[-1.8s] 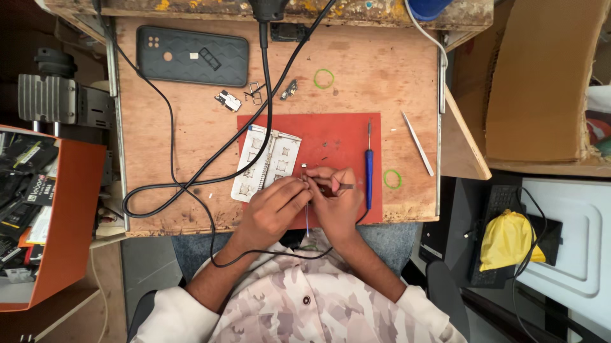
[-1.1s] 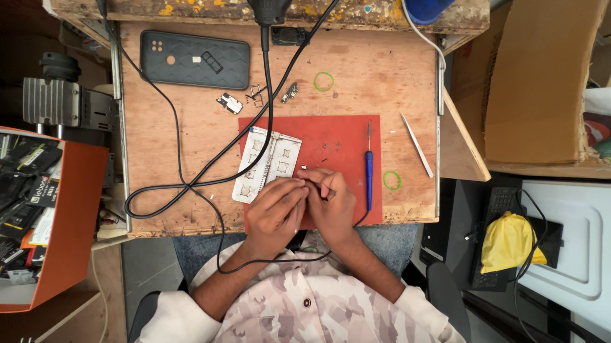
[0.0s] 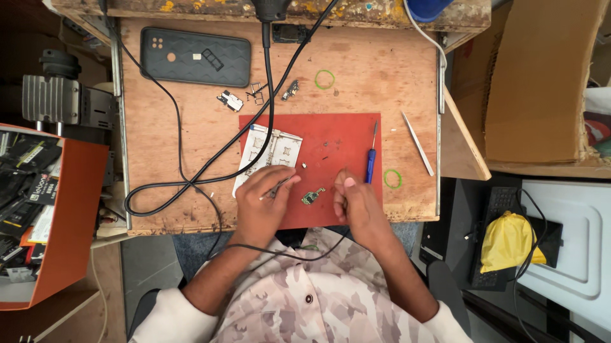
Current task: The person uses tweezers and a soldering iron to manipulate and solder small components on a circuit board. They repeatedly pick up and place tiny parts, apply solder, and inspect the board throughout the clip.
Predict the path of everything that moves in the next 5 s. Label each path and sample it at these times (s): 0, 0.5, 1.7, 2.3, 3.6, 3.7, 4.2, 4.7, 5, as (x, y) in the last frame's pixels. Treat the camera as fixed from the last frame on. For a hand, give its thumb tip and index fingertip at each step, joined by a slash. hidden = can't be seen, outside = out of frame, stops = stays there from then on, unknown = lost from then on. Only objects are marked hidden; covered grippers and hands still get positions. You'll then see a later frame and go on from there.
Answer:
flat metal scalpel: (343, 186) (353, 181) (345, 184) (357, 180) (370, 180) (368, 187) (382, 212) (389, 207) (381, 216)
pointed metal tweezers: (274, 189) (274, 188) (285, 191) hidden (317, 175) stops
tiny silver connector component: (304, 165) (304, 165) (304, 165) (304, 165) (317, 174) (325, 178) (363, 221) (352, 216) (360, 226)
left hand: (294, 179)/(290, 172) (294, 179)/(289, 171) (305, 199)/(303, 195) (307, 195)/(305, 174) (309, 181)/(310, 157) (316, 184)/(321, 169) (348, 221)/(358, 218) (339, 218)/(346, 214) (345, 224)/(352, 226)
right hand: (350, 178)/(342, 197) (362, 184)/(361, 206) (312, 194)/(337, 191) (316, 199)/(343, 191) (384, 181)/(362, 202) (381, 195)/(368, 213) (402, 225)/(380, 206) (398, 201)/(388, 207) (389, 210)/(384, 214)

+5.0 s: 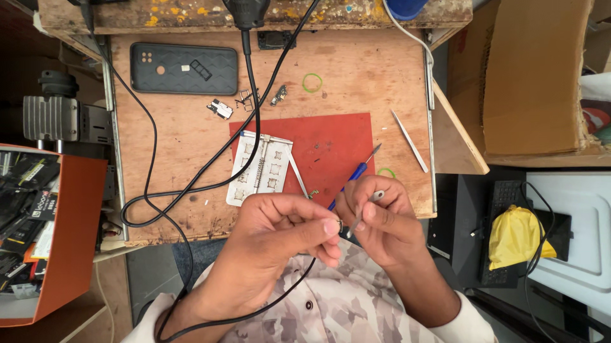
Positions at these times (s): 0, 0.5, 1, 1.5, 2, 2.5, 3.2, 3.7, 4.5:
flat metal scalpel: (364, 213) (366, 210) (366, 209) (369, 208) (372, 210) stops
right hand: (370, 207)/(367, 212) (373, 204)/(370, 208) (373, 202)/(370, 207) (373, 203)/(372, 209) (378, 206)/(376, 210) (379, 200)/(376, 205) (377, 207)/(374, 209) (379, 209)/(376, 211) (383, 206)/(376, 209)

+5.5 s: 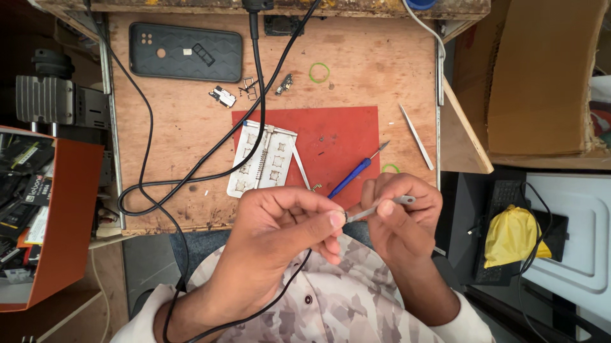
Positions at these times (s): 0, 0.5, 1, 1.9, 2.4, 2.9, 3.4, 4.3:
flat metal scalpel: (379, 208) (380, 207) (378, 202) (416, 117) stops
pointed metal tweezers: (303, 171) (303, 171) (303, 171) (303, 171) (303, 171) (280, 161) (279, 173) (284, 188)
small green circuit board: (316, 188) (316, 188) (316, 188) (316, 188) (308, 189) (291, 191) (293, 192) (304, 206)
tiny silver connector component: (345, 216) (344, 215) (346, 215) (315, 171) (305, 157) stops
left hand: (332, 219)/(341, 216) (330, 218)/(340, 214) (332, 220)/(340, 217) (306, 159)/(303, 160) (280, 156)/(280, 161) (289, 184)/(285, 159) (290, 192)/(287, 179) (291, 203)/(297, 174)
right hand: (385, 205)/(383, 205) (389, 201)/(385, 205) (387, 197)/(384, 201) (424, 131)/(425, 127) (307, 182)/(318, 176) (298, 194)/(296, 186) (300, 206)/(297, 197) (303, 209)/(303, 203)

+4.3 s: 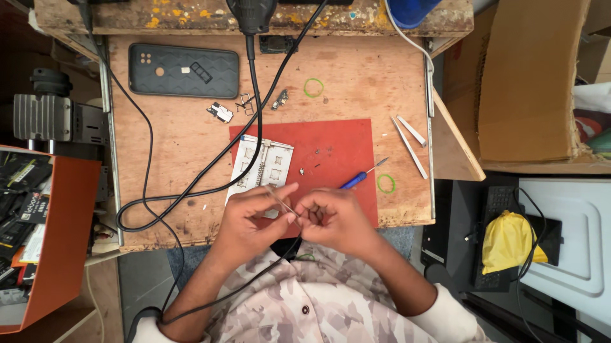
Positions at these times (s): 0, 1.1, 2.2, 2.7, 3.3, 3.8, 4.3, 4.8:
blue-handled soldering iron: (355, 180) (355, 180) (355, 180) (355, 180) (355, 180) (351, 184) (393, 185) (391, 181)
pointed metal tweezers: (283, 203) (280, 177) (274, 180) (277, 175) (286, 175) (289, 176) (290, 184) (286, 183)
small green circuit board: (302, 219) (304, 204) stops
left hand: (289, 216)/(294, 188) (285, 178)/(281, 170) (285, 178)/(282, 172) (289, 176)/(285, 170) (296, 173)/(294, 167) (295, 174)/(289, 170) (298, 178)/(290, 171) (293, 174)/(286, 168)
right hand: (301, 221)/(301, 216) (326, 189)/(329, 182) (315, 184)/(320, 173) (299, 179)/(293, 167) (322, 172)/(317, 158) (348, 204)/(336, 186) (387, 195)/(392, 186) (396, 203)/(402, 174)

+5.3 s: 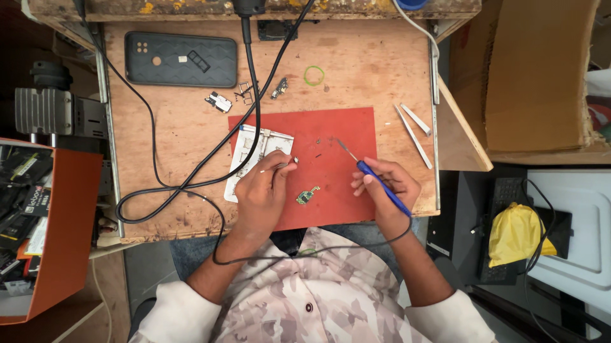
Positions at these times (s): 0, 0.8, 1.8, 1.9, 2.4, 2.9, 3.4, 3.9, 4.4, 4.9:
blue-handled soldering iron: (374, 177) (366, 180) (367, 179) (370, 177) (366, 178) (366, 175) (366, 175) (358, 177) stops
right hand: (368, 178)/(367, 164) (356, 174)/(360, 167) (358, 172)/(357, 166) (363, 170)/(361, 164) (359, 171)/(359, 165) (359, 170)/(359, 162) (358, 169)/(358, 161) (352, 173)/(353, 164) stops

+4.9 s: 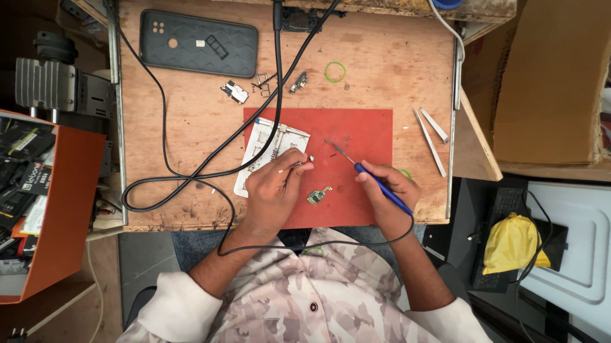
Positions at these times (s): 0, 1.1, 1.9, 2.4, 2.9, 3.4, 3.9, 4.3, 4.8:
blue-handled soldering iron: (370, 177) (375, 176) (373, 179) (373, 180) (378, 180) (382, 179) (382, 178) (391, 170) (387, 173)
right hand: (362, 174)/(363, 164) (364, 170)/(367, 159) (365, 173)/(365, 164) (365, 171)/(365, 165) (368, 172)/(368, 166) (374, 170)/(371, 164) (376, 170)/(372, 165) (390, 160)/(381, 161) (383, 163)/(376, 162)

